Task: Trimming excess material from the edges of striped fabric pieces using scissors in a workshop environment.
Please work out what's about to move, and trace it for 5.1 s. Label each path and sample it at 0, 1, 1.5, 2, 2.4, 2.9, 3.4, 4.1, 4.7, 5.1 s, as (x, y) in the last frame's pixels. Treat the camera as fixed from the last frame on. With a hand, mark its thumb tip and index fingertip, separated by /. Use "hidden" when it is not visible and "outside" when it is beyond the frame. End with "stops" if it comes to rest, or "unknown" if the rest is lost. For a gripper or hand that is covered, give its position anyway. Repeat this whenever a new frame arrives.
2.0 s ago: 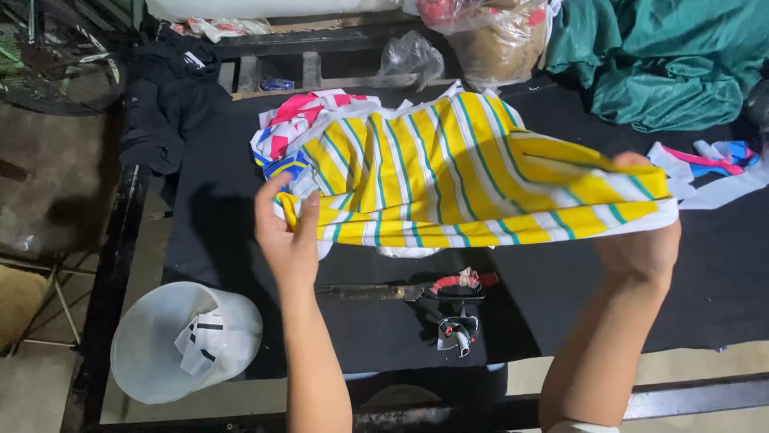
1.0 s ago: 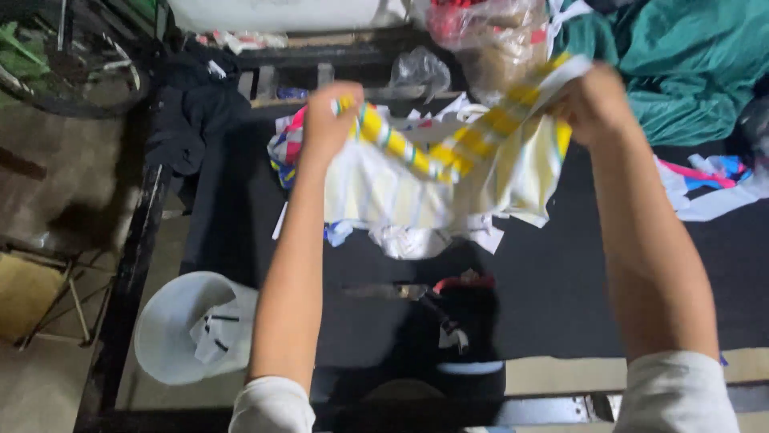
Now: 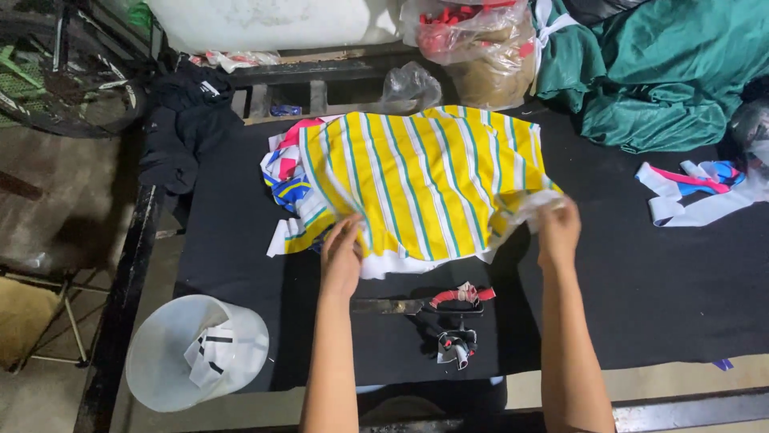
yellow striped fabric piece: (427, 183) (421, 165) (422, 172) (418, 170) (420, 167) (415, 169) (420, 184) stops
large tailor's scissors with wrapped handles: (423, 308) (423, 308) (423, 308) (423, 308) (423, 308) (423, 308) (405, 306) (406, 305) (407, 337) (427, 330)
left hand: (358, 222)/(357, 213) (378, 205)/(389, 196) (386, 218)/(391, 199) (376, 201)/(366, 192) (358, 194)/(376, 196) (373, 197)/(384, 197) (369, 200)/(371, 214) (345, 207)/(349, 205) (345, 209)/(343, 210) (337, 205)/(339, 205)
right hand: (540, 205)/(556, 189) (424, 233)/(424, 228) (412, 237)/(412, 219) (417, 226)/(410, 223) (416, 224)/(409, 221) (413, 232)/(405, 222) (440, 321)/(438, 302) (456, 331)/(419, 291) (439, 367)/(424, 339) (449, 396)/(422, 359)

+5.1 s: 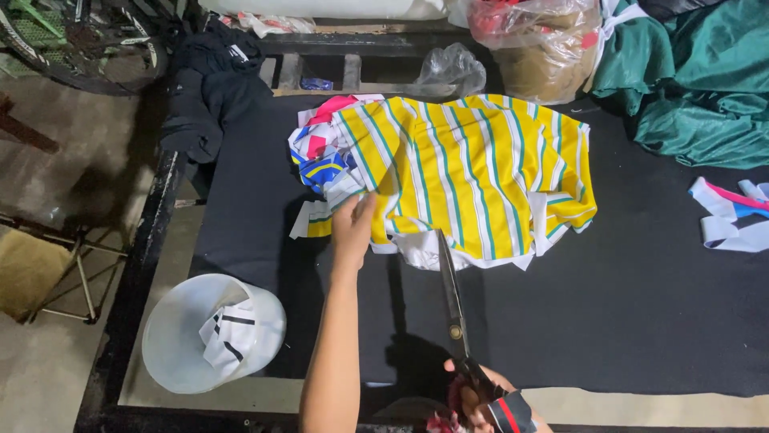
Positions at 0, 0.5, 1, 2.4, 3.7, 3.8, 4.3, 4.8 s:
large tailor's scissors with wrapped handles: (458, 337) (445, 341) (432, 334) (412, 288) (416, 279) stops
right hand: (476, 408)/(447, 365) (469, 395)/(436, 360) (465, 388)/(445, 393) (422, 331)/(412, 333) (419, 324)/(406, 292) (420, 323)/(405, 296) (421, 324)/(405, 302) (419, 323)/(411, 315)

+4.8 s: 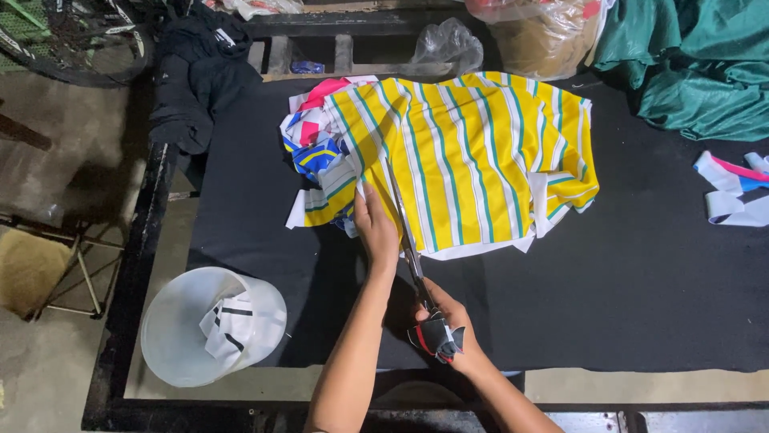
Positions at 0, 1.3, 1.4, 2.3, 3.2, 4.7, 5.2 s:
yellow striped fabric piece: (461, 161) (461, 162) (461, 162) (462, 162) (461, 163) (463, 165) (460, 195)
large tailor's scissors with wrapped handles: (415, 266) (417, 265) (417, 265) (416, 265) (464, 308) (452, 313) (452, 313)
left hand: (374, 191)/(373, 178) (372, 192)/(369, 179) (372, 192)/(369, 179) (371, 192)/(369, 180) (333, 185)/(336, 180) (419, 221)/(397, 218) (361, 263)/(378, 238)
right hand: (418, 310)/(410, 303) (412, 309)/(414, 303) (412, 309)/(411, 296) (411, 308)/(416, 306) (485, 362)/(483, 306) (559, 216)/(556, 215) (561, 257)/(549, 243)

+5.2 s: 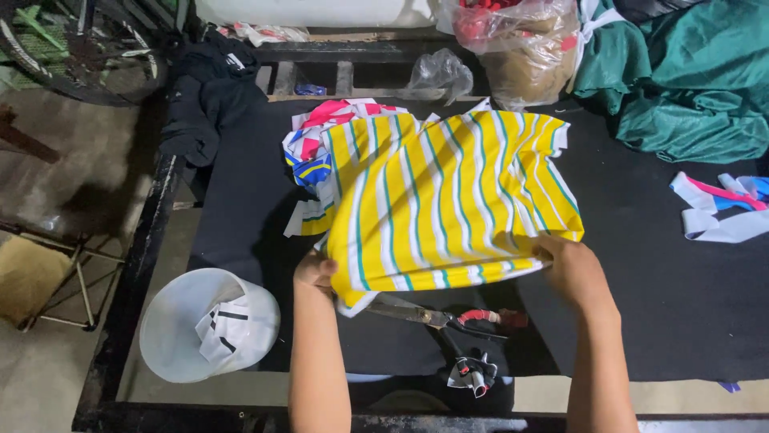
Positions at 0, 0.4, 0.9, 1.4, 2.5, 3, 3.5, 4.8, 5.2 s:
yellow striped fabric piece: (447, 202) (448, 196) (496, 61) (439, 179) (446, 173) (448, 176) (452, 177) (456, 187) (457, 186)
large tailor's scissors with wrapped handles: (439, 320) (439, 320) (439, 320) (439, 320) (439, 320) (439, 320) (439, 320) (437, 317) (447, 347)
left hand: (352, 261)/(369, 238) (341, 237)/(356, 223) (333, 77)/(349, 60) (390, 204)/(376, 214) (373, 203)/(379, 205) (381, 204)/(365, 207) (384, 200)/(367, 205) (355, 208)/(346, 207) (353, 206)/(356, 205)
right hand: (543, 264)/(533, 250) (588, 249)/(572, 247) (649, 41)/(652, 15) (565, 194)/(584, 177) (510, 235)/(513, 233) (495, 248)/(497, 239) (560, 236)/(558, 237) (482, 353)/(448, 304) (471, 397)/(457, 348)

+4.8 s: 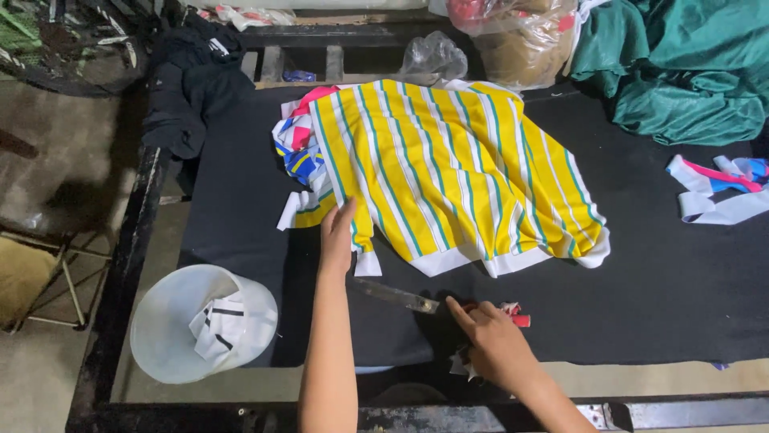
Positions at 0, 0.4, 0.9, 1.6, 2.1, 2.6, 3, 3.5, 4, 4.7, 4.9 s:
large tailor's scissors with wrapped handles: (437, 308) (450, 339) (445, 318) (421, 316) (404, 283) (389, 257) stops
right hand: (483, 342)/(448, 294) (476, 389)/(460, 339) (448, 348)/(436, 322) (411, 362)/(408, 358) (400, 285)/(403, 282) (401, 296)/(394, 270) stops

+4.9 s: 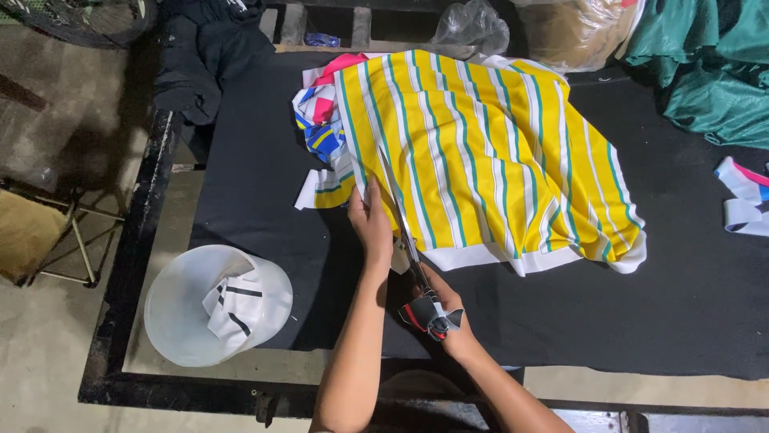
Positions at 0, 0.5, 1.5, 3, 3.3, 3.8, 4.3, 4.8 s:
large tailor's scissors with wrapped handles: (412, 253) (412, 254) (413, 255) (434, 285) (466, 324) (462, 313) stops
left hand: (372, 185)/(372, 177) (371, 186)/(372, 177) (374, 187)/(372, 178) (369, 184)/(358, 182) (366, 181)/(366, 178) (362, 182)/(366, 180) (366, 180)/(366, 175) (405, 194)/(386, 178)
right hand: (415, 294)/(415, 262) (429, 294)/(417, 264) (413, 301)/(415, 264) (456, 331)/(437, 305) (480, 369)/(468, 330) (514, 359)/(478, 305) (522, 289)/(508, 253) (552, 239)/(546, 230)

